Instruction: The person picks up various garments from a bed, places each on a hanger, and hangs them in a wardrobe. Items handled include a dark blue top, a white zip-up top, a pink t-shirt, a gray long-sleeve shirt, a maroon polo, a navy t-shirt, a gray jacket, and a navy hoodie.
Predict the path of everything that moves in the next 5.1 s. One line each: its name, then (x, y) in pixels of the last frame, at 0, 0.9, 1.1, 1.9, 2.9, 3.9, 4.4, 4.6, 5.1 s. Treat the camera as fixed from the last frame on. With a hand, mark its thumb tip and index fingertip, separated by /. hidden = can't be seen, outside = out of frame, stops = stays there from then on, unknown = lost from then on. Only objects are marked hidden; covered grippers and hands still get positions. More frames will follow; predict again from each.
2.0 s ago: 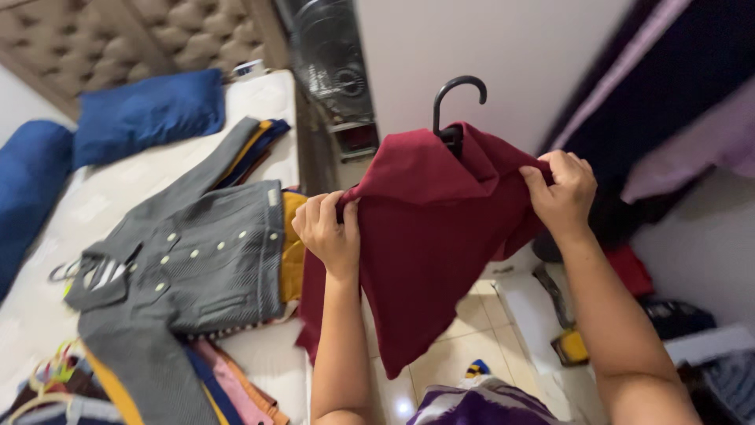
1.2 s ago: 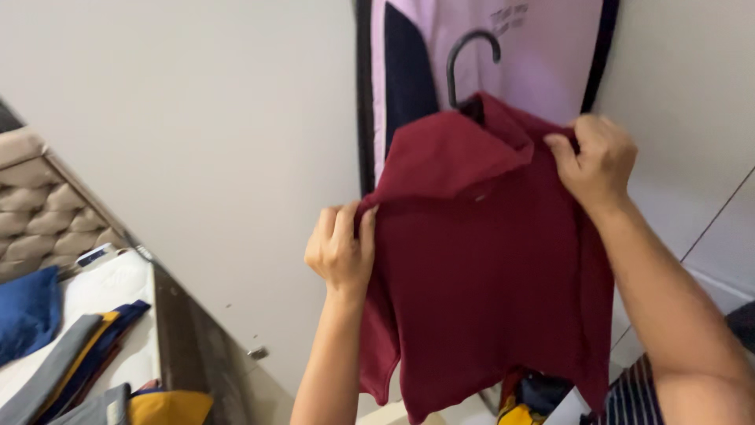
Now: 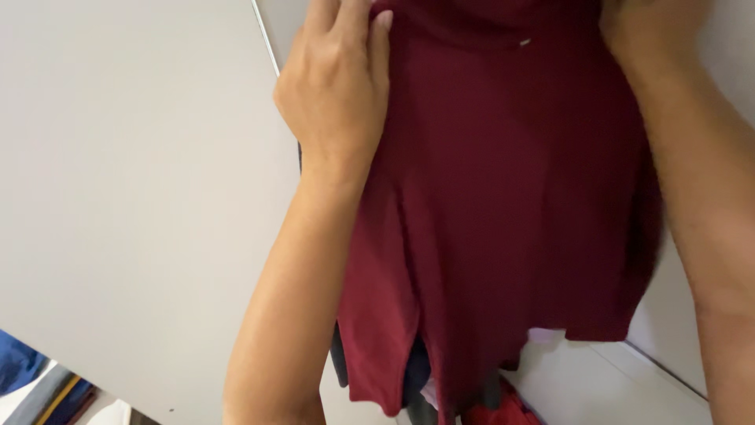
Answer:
maroon top on black hanger: (495, 177) (493, 205) (493, 205) (493, 205) hidden hidden hidden hidden hidden
left hand: (381, 9)/(364, 5) (467, 304)/(458, 268) (451, 349)/(444, 314) outside unknown

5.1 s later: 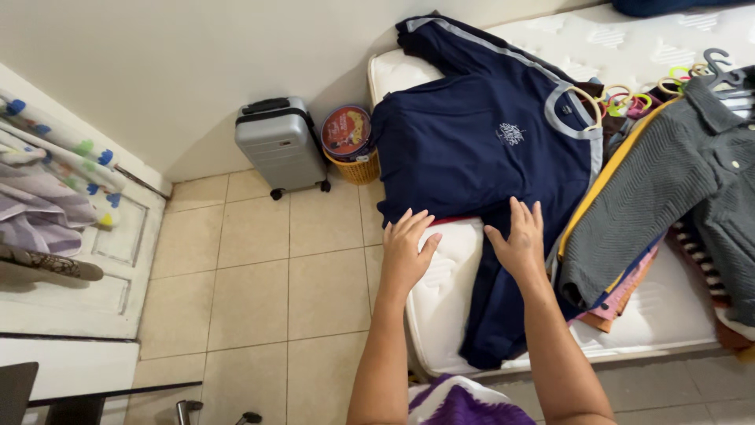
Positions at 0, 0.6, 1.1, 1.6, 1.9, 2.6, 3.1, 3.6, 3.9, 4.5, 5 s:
navy gray-trimmed shirt on cream hanger: (478, 148) (478, 148) (478, 148) (478, 148) (478, 148) (478, 148) (478, 148) (478, 148) (478, 146) (478, 107) (445, 51)
left hand: (439, 235)/(431, 218) (355, 199)/(352, 182) (354, 181)/(357, 166) (400, 136)/(406, 126) (431, 120)/(439, 111) (476, 109)/(488, 106) (511, 126)/(521, 124) (515, 153)/(532, 139) (516, 151)/(534, 131) (530, 115)/(544, 105) (526, 61)/(522, 64)
right hand: (488, 228)/(515, 199) (439, 198)/(468, 173) (438, 193)/(468, 175) (469, 164)/(499, 150) (485, 156)/(512, 147) (505, 155)/(531, 158) (532, 170)/(556, 174) (536, 189)/(573, 191) (539, 194)/(561, 193) (545, 162)/(551, 163) (528, 135)/(533, 138)

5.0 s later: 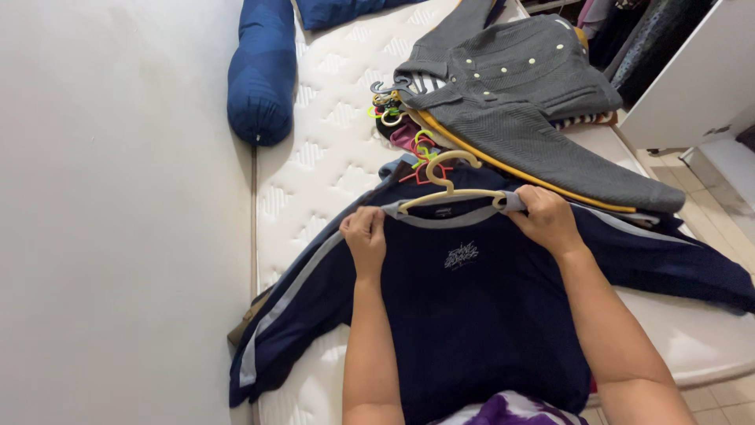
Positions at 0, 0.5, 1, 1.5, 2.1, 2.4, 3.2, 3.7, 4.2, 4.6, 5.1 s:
navy gray-trimmed shirt on cream hanger: (466, 301) (536, 374) outside outside outside outside outside outside outside outside outside
left hand: (382, 210)/(382, 215) (425, 245)/(424, 249) (607, 274)/(594, 267) outside outside outside outside outside outside outside outside
right hand: (503, 209)/(520, 202) (580, 252)/(589, 234) outside outside outside outside outside outside outside outside outside

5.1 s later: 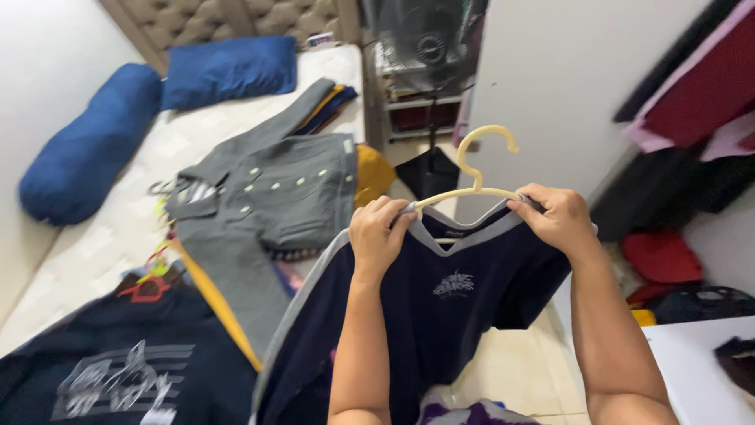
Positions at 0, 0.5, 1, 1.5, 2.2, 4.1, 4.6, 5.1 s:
navy gray-trimmed shirt on cream hanger: (436, 301) (557, 240) (617, 222) (683, 268) outside hidden hidden outside
left hand: (415, 212)/(407, 206) (570, 146)/(564, 137) (627, 89)/(624, 81) outside outside unknown
right hand: (511, 201)/(517, 194) (690, 174)/(702, 165) outside outside unknown

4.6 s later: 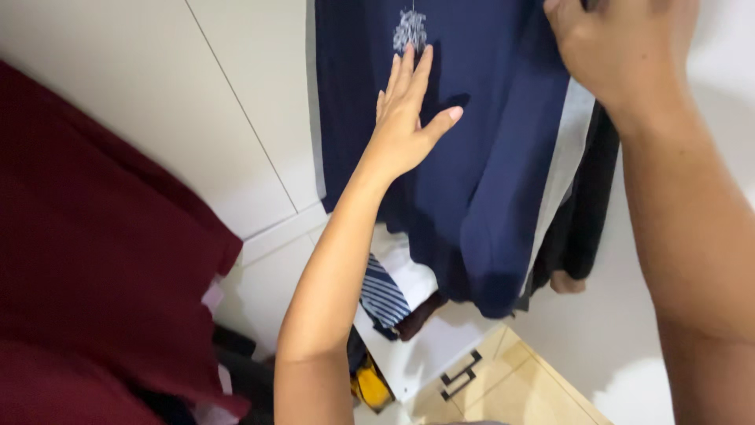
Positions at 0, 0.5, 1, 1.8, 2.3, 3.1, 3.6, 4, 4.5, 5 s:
left hand: (460, 114)/(427, 48) (410, 287)/(386, 245) (344, 382)/(322, 354) outside outside unknown

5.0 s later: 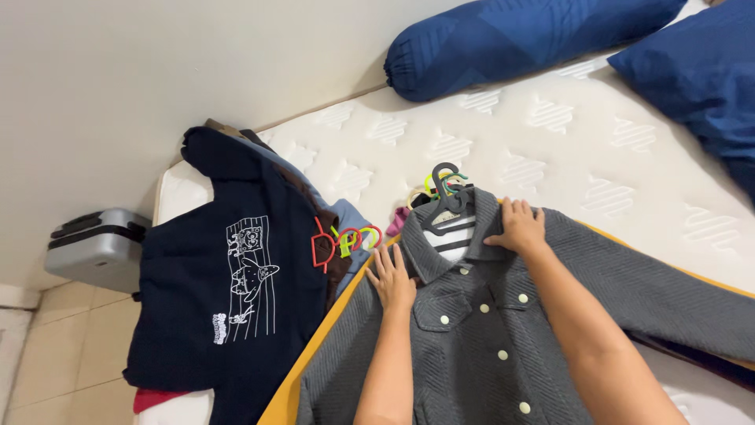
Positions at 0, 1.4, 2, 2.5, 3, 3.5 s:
gray buttoned jacket on black hanger: (495, 331) outside outside outside outside outside
left hand: (414, 280)/(392, 245) (436, 356)/(435, 344) outside outside outside unknown
right hand: (486, 243)/(505, 197) outside outside outside unknown

